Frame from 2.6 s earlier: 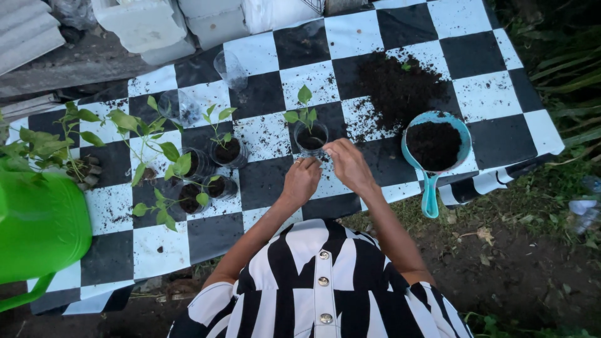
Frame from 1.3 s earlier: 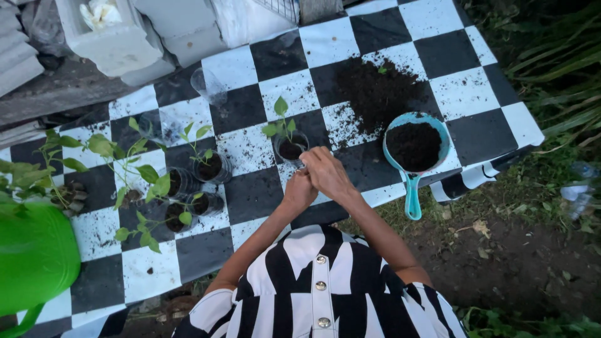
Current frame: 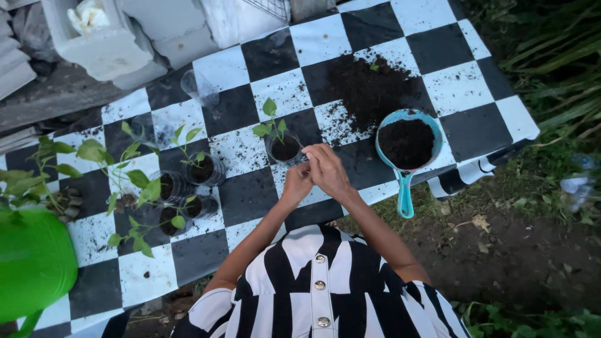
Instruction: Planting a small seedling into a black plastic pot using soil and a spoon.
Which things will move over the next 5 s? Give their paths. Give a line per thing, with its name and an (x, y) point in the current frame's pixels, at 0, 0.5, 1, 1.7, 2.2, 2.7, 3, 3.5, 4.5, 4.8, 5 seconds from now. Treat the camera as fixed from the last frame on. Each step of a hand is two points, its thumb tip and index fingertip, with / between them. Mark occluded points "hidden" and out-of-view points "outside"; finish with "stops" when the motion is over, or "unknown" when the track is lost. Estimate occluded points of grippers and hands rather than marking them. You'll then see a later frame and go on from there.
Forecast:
small metal spoon: (300, 147) (338, 135) (430, 138) (447, 140) (433, 136) (415, 142) (415, 145) stops
left hand: (314, 171)/(317, 177) (341, 160)/(347, 156) (372, 155)/(378, 149) (398, 160)/(401, 152) (389, 153)/(392, 147) (383, 156)/(386, 152) (383, 158)/(387, 154) (381, 160)/(385, 156) (373, 163)/(376, 160) stops
right hand: (309, 155)/(302, 150) (360, 142)/(352, 139) (439, 145)/(435, 138) (454, 146)/(451, 138) (444, 140)/(438, 136) (428, 145)/(418, 143) (431, 147)/(419, 145) stops

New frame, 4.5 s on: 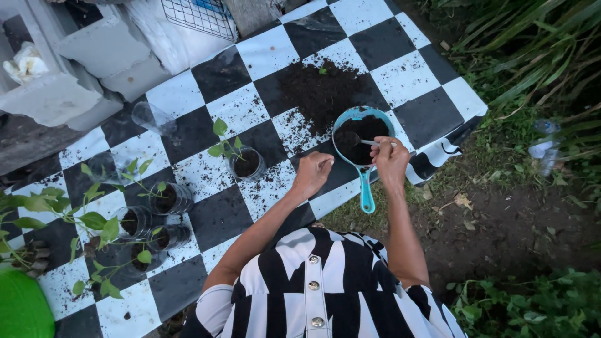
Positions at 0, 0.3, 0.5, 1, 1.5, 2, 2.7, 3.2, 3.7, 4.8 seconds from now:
small metal spoon: (366, 142) (366, 142) (365, 142) (367, 142) (375, 141) (382, 144) (328, 147) (284, 150) (269, 152) (259, 158)
left hand: (331, 164)/(334, 160) (332, 165)/(334, 161) (331, 165)/(334, 161) (331, 165)/(334, 162) (329, 169)/(332, 167) (323, 175)/(327, 173) (286, 177)/(290, 174) (262, 180)/(265, 175) (259, 176)/(260, 172) (260, 180)/(260, 174)
right hand: (386, 142)/(376, 141) (382, 141)/(373, 141) (382, 141)/(373, 140) (384, 142)/(375, 141) (395, 143)/(385, 141) (407, 149)/(398, 146) (358, 148)/(348, 147) (303, 143)/(294, 145) (276, 148)/(271, 150) (264, 160)/(258, 157)

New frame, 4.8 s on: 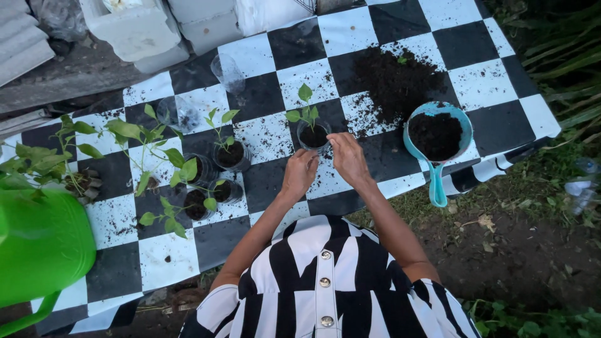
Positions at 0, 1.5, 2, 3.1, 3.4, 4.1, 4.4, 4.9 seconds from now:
small metal spoon: (327, 135) (328, 133) (331, 142) (314, 150) (319, 155) (325, 147) (325, 145) (327, 140)
left hand: (317, 157)/(317, 152) (318, 162)/(317, 156) (317, 162)/(318, 157) (314, 166)/(314, 162) stops
right hand: (331, 138)/(326, 135) (334, 133)/(329, 131) (341, 146)/(334, 143) (315, 163)/(311, 156) (319, 167)/(316, 162) (323, 154)/(323, 151) (323, 152)/(322, 148) (329, 147)/(324, 142)

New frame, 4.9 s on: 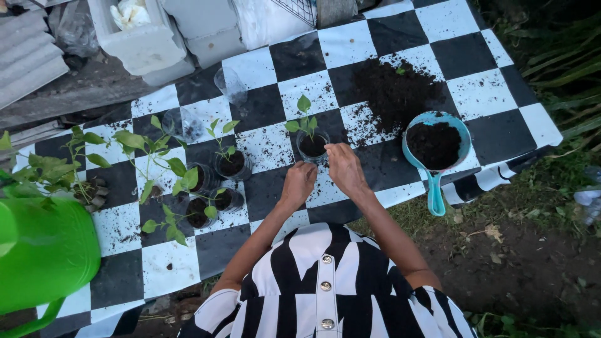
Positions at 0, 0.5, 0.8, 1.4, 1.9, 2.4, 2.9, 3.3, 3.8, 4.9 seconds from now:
right hand: (329, 150)/(324, 145) (330, 149)/(324, 143) (331, 148)/(324, 144) (331, 150)/(327, 145) (338, 143)/(330, 140) (340, 140)/(332, 138) (337, 144)/(328, 141) (330, 150)/(326, 147) (335, 151)/(331, 149) (326, 159)/(322, 157)

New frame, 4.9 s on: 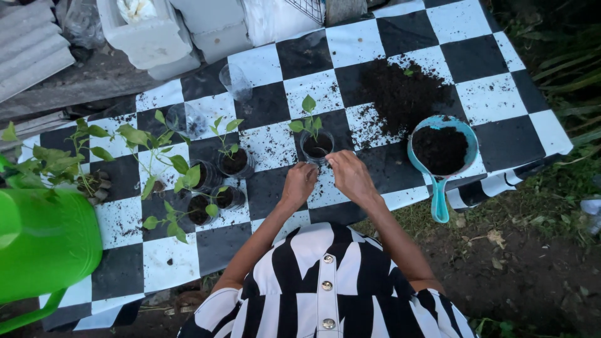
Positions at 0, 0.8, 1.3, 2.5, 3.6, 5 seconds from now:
small metal spoon: (325, 153) (319, 154) (318, 154) (330, 154) (329, 160) (322, 139)
left hand: (318, 169)/(317, 165) (314, 166)/(314, 164) (315, 169)/(315, 167) (317, 164)/(318, 160) (308, 156)/(307, 155) (309, 157)/(306, 153)
right hand: (329, 160)/(326, 157) (326, 160)/(321, 158) (324, 161)/(320, 160) (333, 159)/(328, 157) (328, 170)/(321, 165) (328, 148)/(323, 144)

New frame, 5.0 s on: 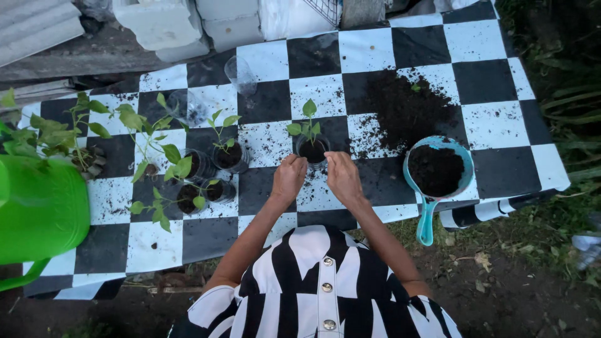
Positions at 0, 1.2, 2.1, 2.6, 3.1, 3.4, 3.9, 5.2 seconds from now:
small metal spoon: (325, 150) (377, 149) (387, 160) (385, 142) (389, 134) (381, 130) stops
right hand: (328, 157)/(324, 152) (391, 160)/(385, 153) (390, 164)/(389, 164) (387, 147)/(386, 149) (390, 142)/(396, 134) (382, 143)/(387, 137) (516, 59)/(524, 55) (397, 147)/(397, 153)

